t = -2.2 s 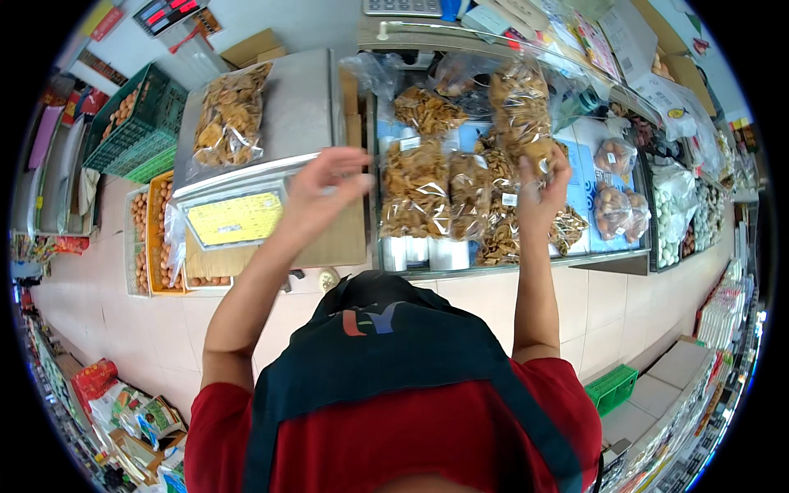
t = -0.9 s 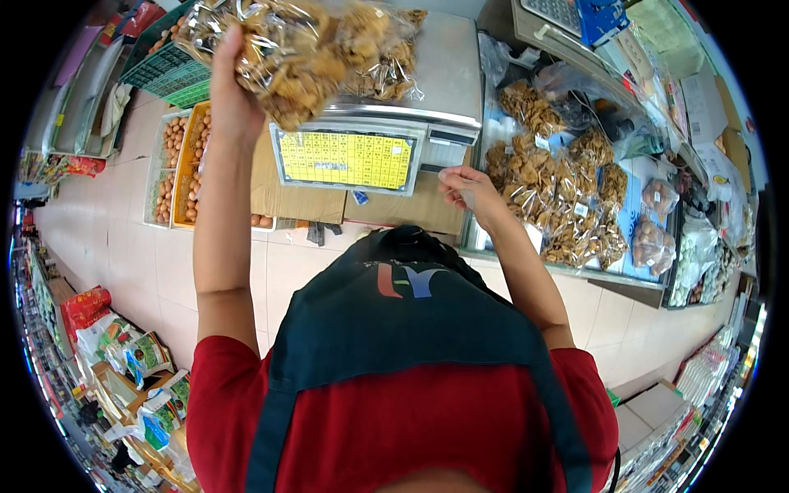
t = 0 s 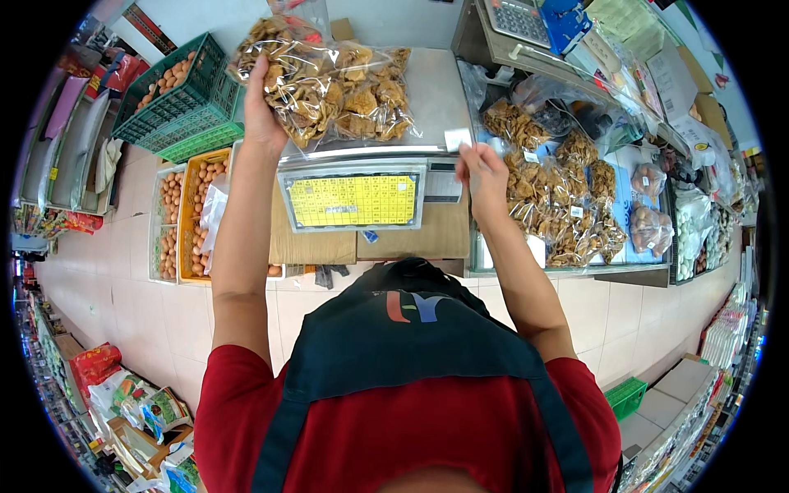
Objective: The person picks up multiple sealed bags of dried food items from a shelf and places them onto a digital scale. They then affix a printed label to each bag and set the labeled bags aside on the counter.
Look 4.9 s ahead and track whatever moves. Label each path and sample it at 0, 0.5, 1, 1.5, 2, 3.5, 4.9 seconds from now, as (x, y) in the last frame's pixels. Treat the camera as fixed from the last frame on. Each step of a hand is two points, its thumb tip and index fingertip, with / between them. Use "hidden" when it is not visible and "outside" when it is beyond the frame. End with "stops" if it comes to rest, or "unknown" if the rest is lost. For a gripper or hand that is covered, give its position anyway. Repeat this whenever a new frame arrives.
clear bag of dried mushrooms: (374, 95) (501, 156) (533, 140) (500, 110) (495, 166) (467, 206) (577, 217)
clear bag of dried mushrooms: (293, 80) (429, 131) (355, 97) (360, 95) (360, 95) (360, 95) (385, 113)
white printed label: (457, 139) (510, 136) (568, 137) (624, 143) (524, 96) (474, 158) (596, 204)
left hand: (266, 57)/(294, 52) (404, 108)/(415, 109) (361, 64)/(340, 64) (484, 146)/(451, 109) (460, 133)/(444, 102) (479, 181)/(467, 165) (397, 120)/(374, 87)
right hand: (456, 148)/(457, 146) (505, 145)/(519, 150) (558, 150)/(557, 143) (567, 147)/(613, 132) (505, 180)/(520, 117) (481, 211)/(503, 180) (441, 172)/(439, 177)

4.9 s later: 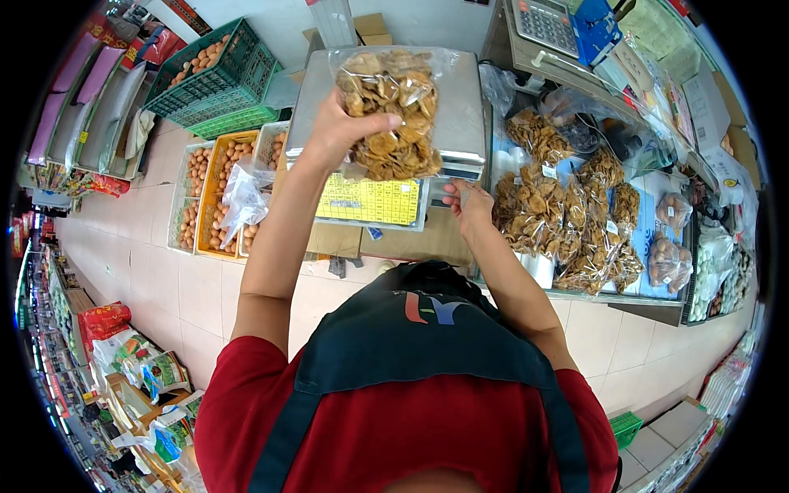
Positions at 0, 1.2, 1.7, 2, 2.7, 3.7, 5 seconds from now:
clear bag of dried mushrooms: (388, 113) (424, 146) (438, 154) (450, 192) (543, 256) (542, 221) (542, 221)
clear bag of dried mushrooms: (625, 207) (625, 207) (625, 207) (625, 207) (625, 207) (613, 204) (499, 124)
clear bag of dried mushrooms: (538, 134) (538, 134) (538, 134) (538, 134) (538, 134) (576, 144) (391, 93)
white printed label: hidden (445, 154) (465, 163) (464, 165) (575, 234) (560, 189) (560, 189)
left hand: (398, 121)/(382, 87) (436, 192)/(417, 147) (455, 194)/(428, 151) (464, 207)/(448, 160) (561, 156)/(548, 145) (562, 141)/(575, 126) (345, 120)/(342, 99)
right hand: (454, 177)/(451, 181) (450, 161)/(447, 176) (457, 170)/(460, 187) (472, 177)/(521, 161) (594, 230)/(586, 231) (611, 207)/(620, 218) (490, 176)/(529, 134)

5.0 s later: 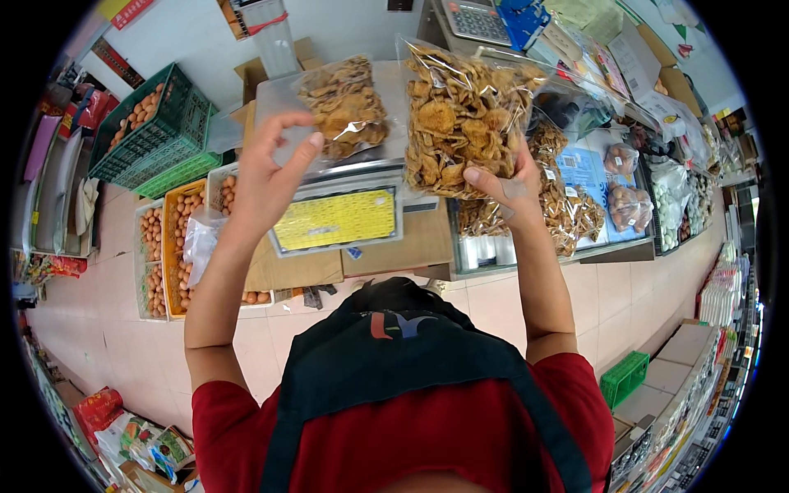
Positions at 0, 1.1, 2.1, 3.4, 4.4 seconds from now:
clear bag of dried mushrooms: (466, 121) (292, 71) (336, 111) (325, 122) (325, 122)
clear bag of dried mushrooms: (343, 108) (343, 108) (491, 145) (423, 164) (405, 146)
white printed label: hidden hidden hidden (465, 87) (431, 145)
left hand: (318, 143)/(309, 122) (258, 41)/(284, 37) (332, 88)/(328, 91) (372, 133)/(353, 109) (428, 177)/(394, 143)
right hand: (467, 169)/(490, 124) (413, 186)/(411, 187) (507, 150)/(508, 140) (433, 177)/(459, 100) (436, 151)/(437, 163)

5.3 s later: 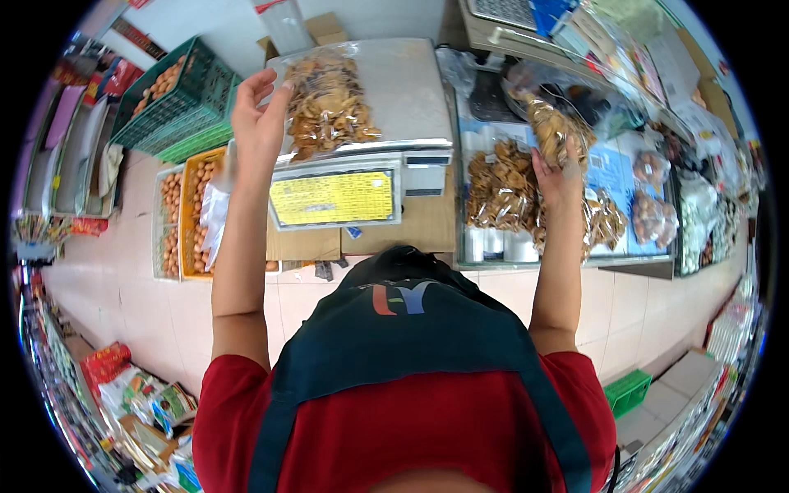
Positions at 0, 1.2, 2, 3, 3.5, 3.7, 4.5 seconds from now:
clear bag of dried mushrooms: (328, 104) (330, 109) (369, 144) (421, 176) (435, 157) (446, 155) (536, 210)
white printed label: hidden (442, 103) (469, 96) (461, 119) (502, 128) (512, 133) (577, 180)
left hand: (287, 85)/(270, 73) (346, 124)/(307, 89) (374, 159)/(359, 124) (394, 128)/(406, 122) (411, 200)/(414, 161) (411, 176)/(414, 153) (514, 125)/(491, 99)
right hand: (567, 138)/(555, 140) (407, 157)/(434, 117) (446, 126)/(462, 107) (448, 129)/(456, 127) (508, 136)/(484, 127) (531, 148)/(503, 144) (577, 229)/(587, 234)

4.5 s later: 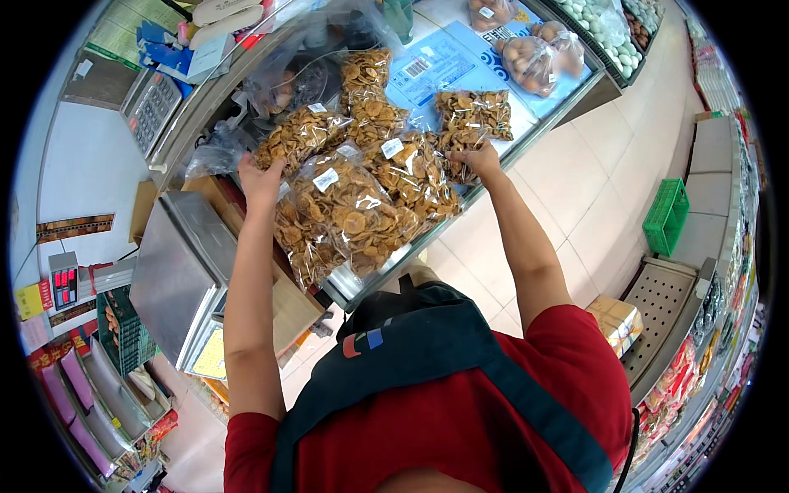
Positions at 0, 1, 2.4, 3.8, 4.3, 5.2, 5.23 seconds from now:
clear bag of dried mushrooms: hidden (153, 281) (156, 306) (200, 348) (148, 395) (173, 414) (174, 414)
clear bag of dried mushrooms: (472, 123) (476, 117) (124, 335) (162, 308) (161, 324) stops
white printed label: hidden hidden hidden hidden (221, 305) (208, 332) (210, 330)
left hand: (279, 157)/(249, 154) (131, 288)/(140, 278) (104, 354)/(102, 334) (144, 308)/(150, 291) (201, 367)/(167, 315) (235, 338)/(191, 319) (236, 336)/(192, 319)
right hand: (452, 154)/(472, 144) (489, 117)/(509, 125) (266, 281)/(269, 279) (270, 298)/(276, 238) (244, 352)/(204, 325) (204, 357)/(214, 354) (204, 356)/(216, 352)

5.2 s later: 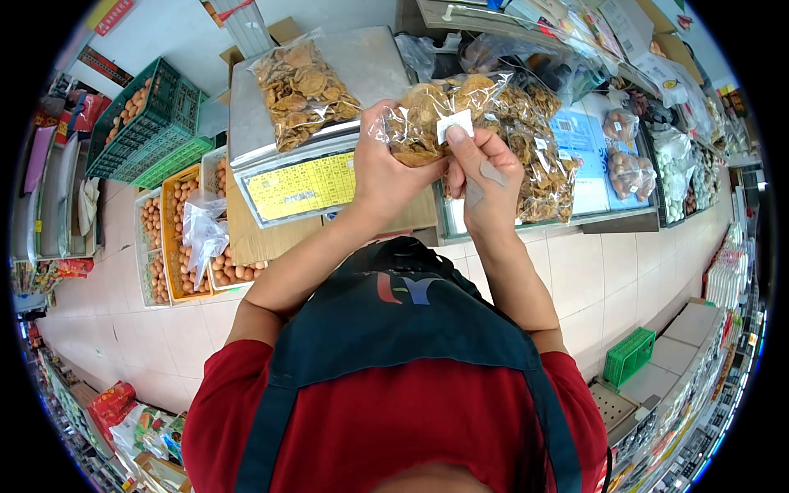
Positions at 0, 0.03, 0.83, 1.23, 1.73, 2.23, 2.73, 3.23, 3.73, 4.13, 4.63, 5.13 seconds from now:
clear bag of dried mushrooms: (441, 117) (442, 118) (446, 213) (444, 204) (499, 130) stops
clear bag of dried mushrooms: (302, 92) (302, 92) (302, 92) (302, 92) (302, 92) (307, 96) (315, 110) (361, 107) (604, 133) (611, 178) (620, 159) (620, 159)
clear bag of dried mushrooms: (542, 101) (542, 101) (542, 101) (542, 101) (542, 101) (542, 101) (542, 101) (542, 101) (542, 101) (542, 101) (539, 103) (590, 128)
white printed label: (455, 126) (455, 127) (459, 180) (450, 174) (504, 100) stops
white printed label: hidden hidden hidden hidden hidden hidden (407, 145) (399, 123) (548, 148) (576, 167) (585, 167) hidden
left hand: (449, 158)/(397, 109) (449, 158)/(397, 110) (462, 194)/(446, 166) (456, 180)/(444, 161) (282, 92)/(260, 82) (303, 90)/(290, 80) (340, 142)/(313, 110) (391, 159)/(364, 119) (535, 190)/(513, 138) (511, 163)/(506, 138) (515, 159)/(513, 140) (518, 154)/(517, 139)
right hand: (456, 134)/(455, 143) (455, 133)/(455, 144) (459, 178)/(466, 165) (440, 232)/(468, 181) (493, 150)/(524, 135) (400, 149)/(401, 156) (411, 145)/(413, 149) (394, 123)/(405, 133) (572, 135)/(561, 134) (587, 154)/(595, 159) (523, 112)/(529, 127) (588, 144)/(579, 138)

